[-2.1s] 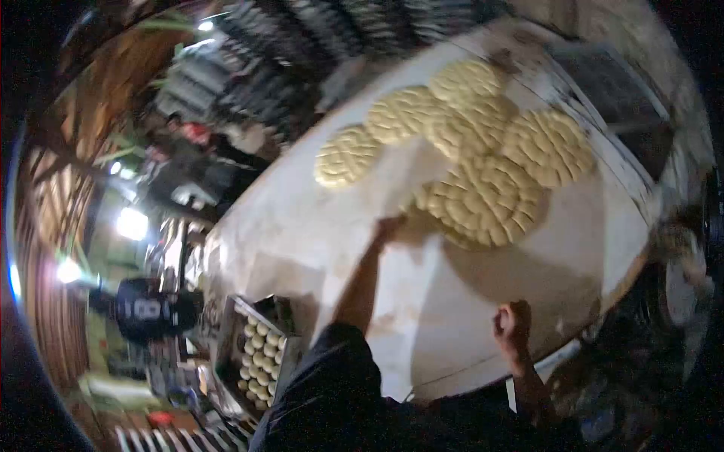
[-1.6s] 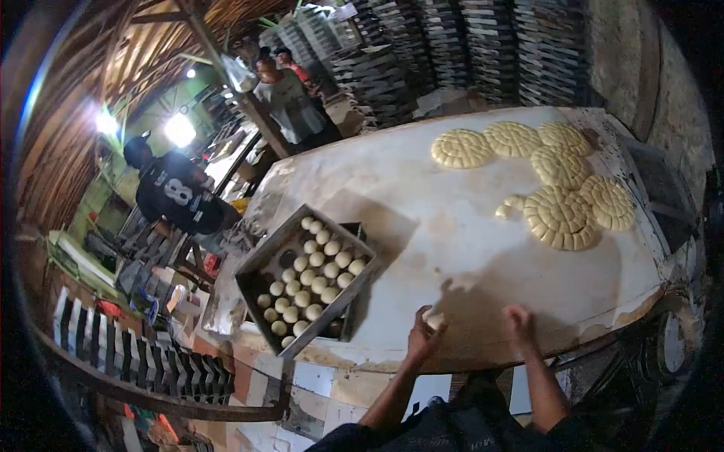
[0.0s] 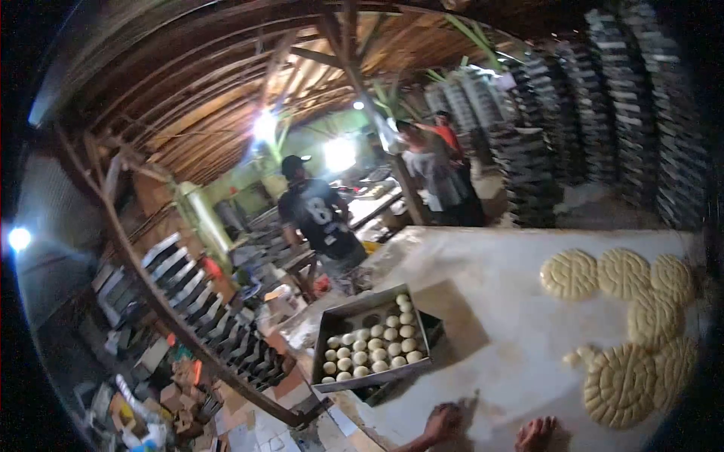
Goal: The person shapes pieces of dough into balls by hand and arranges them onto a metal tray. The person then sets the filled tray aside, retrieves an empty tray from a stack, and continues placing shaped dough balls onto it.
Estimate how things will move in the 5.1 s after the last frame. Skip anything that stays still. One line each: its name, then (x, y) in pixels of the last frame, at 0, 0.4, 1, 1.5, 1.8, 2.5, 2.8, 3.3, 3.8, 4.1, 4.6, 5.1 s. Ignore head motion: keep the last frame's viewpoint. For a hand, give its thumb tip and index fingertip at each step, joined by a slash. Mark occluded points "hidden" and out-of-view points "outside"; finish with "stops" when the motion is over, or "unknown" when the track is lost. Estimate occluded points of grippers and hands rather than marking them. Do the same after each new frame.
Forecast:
pale dough ball: hidden hidden (119, 84) hidden hidden hidden hidden hidden hidden (395, 323) (392, 306) (392, 306)
pale dough ball: hidden hidden hidden hidden hidden hidden hidden outside outside (524, 407) (393, 311) (393, 311)
left hand: (451, 410)/(453, 403) (169, 191)/(127, 187) unknown
right hand: (529, 422)/(537, 422) (525, 439)/(531, 439) (530, 430)/(535, 430) (525, 432)/(528, 432) (526, 427)/(530, 427) (524, 437)/(534, 429) outside outside (510, 443)/(516, 440) (513, 390)/(514, 393) (386, 314)/(390, 306) (526, 441)/(529, 443)

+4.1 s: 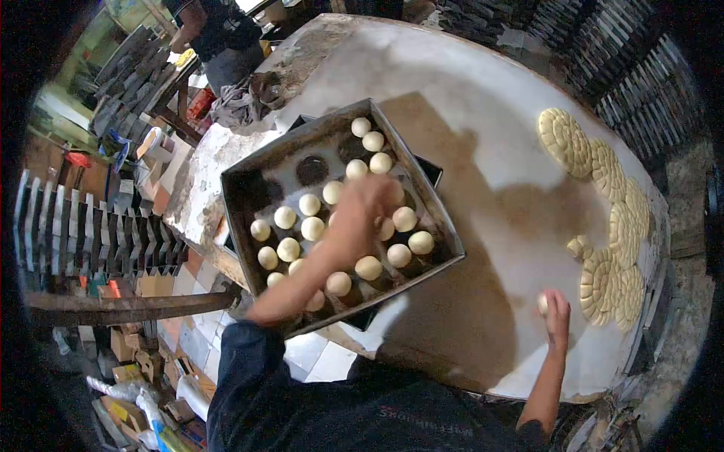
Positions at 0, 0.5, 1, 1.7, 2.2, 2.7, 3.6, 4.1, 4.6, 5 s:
pale dough ball: (391, 192) (339, 137) stops
pale dough ball: (544, 303) (351, 149) stops
pale dough ball: hidden hidden hidden (543, 295) (451, 369) (450, 353) hidden hidden (314, 154) (316, 151)
pale dough ball: hidden hidden hidden hidden hidden (537, 351) (539, 328) (539, 315) (500, 258) (325, 168)
left hand: (385, 214)/(393, 182) (314, 139)/(304, 107) (569, 257)/(580, 234) (543, 300)/(530, 294) (465, 375)/(458, 361) (462, 357)/(453, 345) (505, 320)/(502, 309) (481, 314)/(485, 304) (323, 159)/(322, 141) (299, 144)/(291, 126)
right hand: (548, 292)/(542, 291) (364, 171)/(367, 154) (541, 335)/(542, 337) (561, 291)/(571, 275) (465, 370)/(458, 362) (548, 356)/(549, 354) (528, 332)/(531, 328) (539, 309)/(540, 308) (497, 251)/(493, 242) (335, 195)/(337, 174)

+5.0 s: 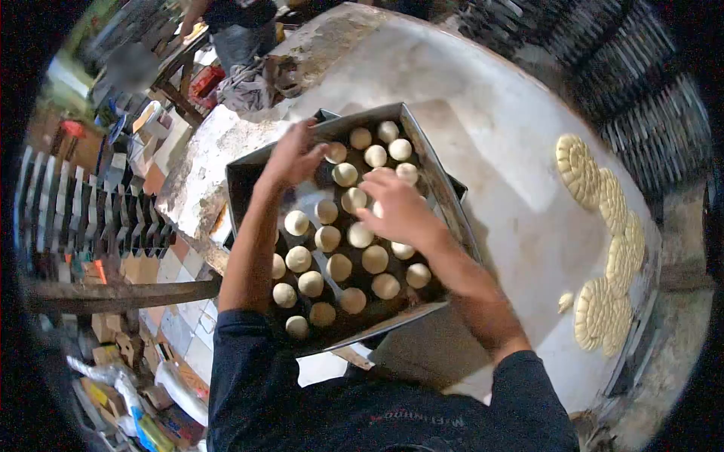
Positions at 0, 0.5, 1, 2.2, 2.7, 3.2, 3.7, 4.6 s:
pale dough ball: hidden hidden (561, 166) (462, 332) hidden hidden hidden (307, 162)
pale dough ball: (566, 302) (562, 300) (548, 369) (529, 358) (528, 374) (536, 353) (500, 323) (328, 179)
left hand: (321, 143)/(314, 120) (563, 186)/(567, 170) (561, 152)/(555, 157) (467, 333)/(461, 315) (474, 344)/(476, 325) (464, 323)/(462, 313) (454, 305)/(457, 294) (306, 170)/(303, 146)
right hand: (362, 208)/(365, 184) (563, 311)/(571, 292) (549, 369)/(554, 363) (531, 356)/(535, 355) (535, 362)/(543, 359) (540, 348)/(543, 346) (555, 326)/(557, 326) (324, 186)/(321, 165)

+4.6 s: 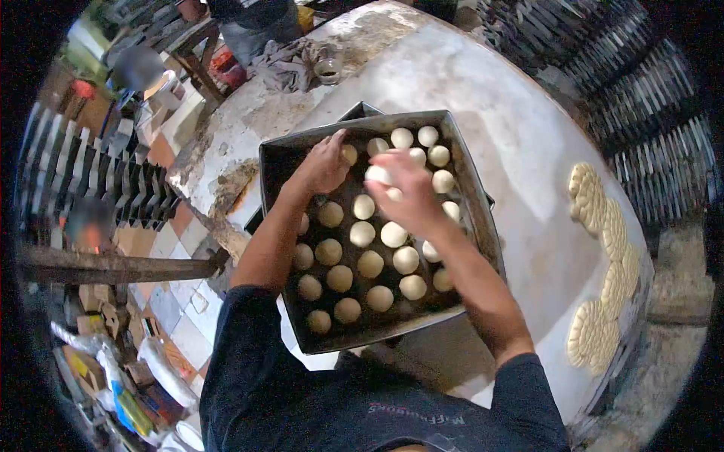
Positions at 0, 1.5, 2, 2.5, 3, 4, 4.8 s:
pale dough ball: (379, 175) hidden hidden (358, 176) stops
pale dough ball: hidden (563, 176) (527, 210) (486, 356) (464, 343) hidden hidden
pale dough ball: hidden hidden hidden hidden (503, 368) (541, 351) (532, 363)
left hand: (344, 162)/(344, 137) (579, 171)/(572, 171) (532, 215)/(532, 199) (491, 347)/(496, 334) (462, 346)/(456, 334) (501, 315)/(499, 305) (469, 335)/(472, 327)
right hand: (376, 181)/(376, 160) (542, 366)/(543, 367) (551, 360)/(552, 362) (464, 332)/(469, 328) (513, 368)/(518, 362) (545, 345)/(547, 345) (534, 356)/(535, 353)

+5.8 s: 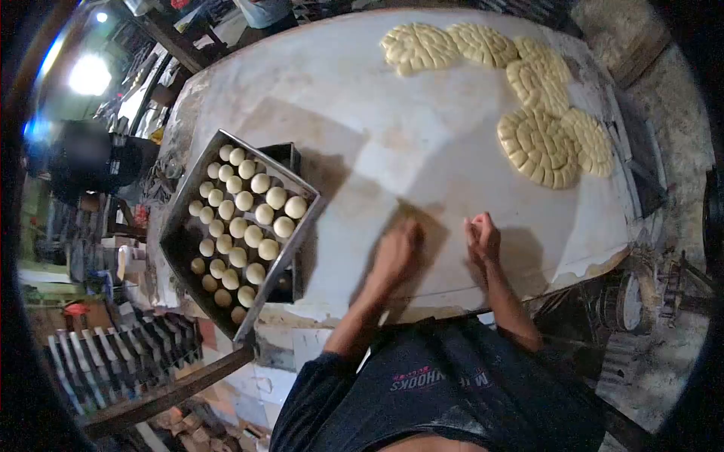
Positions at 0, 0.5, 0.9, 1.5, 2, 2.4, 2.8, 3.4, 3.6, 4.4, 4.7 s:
pale dough ball: (471, 229) (499, 248) (503, 243) (509, 233) (200, 227) hidden hidden hidden hidden (198, 234) (198, 234)
pale dough piece: hidden hidden hidden hidden hidden hidden (410, 59) (425, 54) (419, 54) (442, 149) (424, 254)
left hand: (421, 231)/(415, 222) (370, 262)/(368, 246) (387, 257)/(384, 249) (333, 302)/(339, 280) (179, 229)/(170, 217) (179, 194)/(170, 180) (375, 83)/(374, 71) (408, 45)/(414, 51) (405, 51)/(409, 55) (428, 154)/(421, 153) (427, 234)/(419, 228)
right hand: (467, 218)/(474, 222) (506, 237)/(509, 232) (481, 240)/(484, 235) (497, 220)/(496, 227) (175, 239)/(170, 229) (300, 150)/(303, 143) (454, 166)/(457, 165) (421, 71)/(413, 75) (424, 47)/(418, 56) (443, 143)/(447, 146) (447, 233)/(454, 231)

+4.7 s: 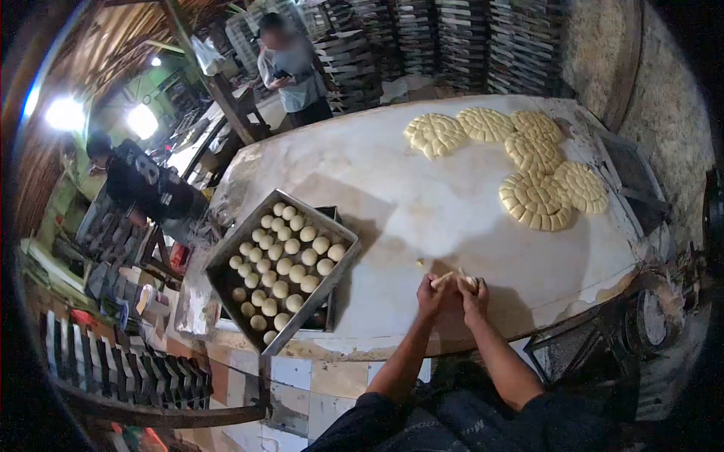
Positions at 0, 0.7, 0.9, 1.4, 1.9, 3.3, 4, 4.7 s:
pale dough piece: (440, 280) hidden hidden hidden (468, 182) hidden hidden hidden
pale dough piece: (469, 282) (516, 284) (488, 269) (483, 254) hidden hidden (491, 275) hidden
small dough strip: hidden hidden hidden hidden (447, 138) (464, 162) (473, 263) hidden
left hand: (445, 278)/(438, 273) (402, 303)/(393, 285) (434, 271)/(420, 265) (412, 266)/(406, 261) (460, 187)/(454, 184) (453, 177)/(449, 193) (461, 279)/(456, 269) (381, 374)/(388, 370)
right hand: (461, 277)/(468, 277) (514, 283)/(519, 276) (485, 262)/(490, 260) (483, 245)/(486, 243) (480, 248)/(483, 250) (482, 240)/(486, 241) (472, 261)/(466, 259) (387, 376)/(387, 370)

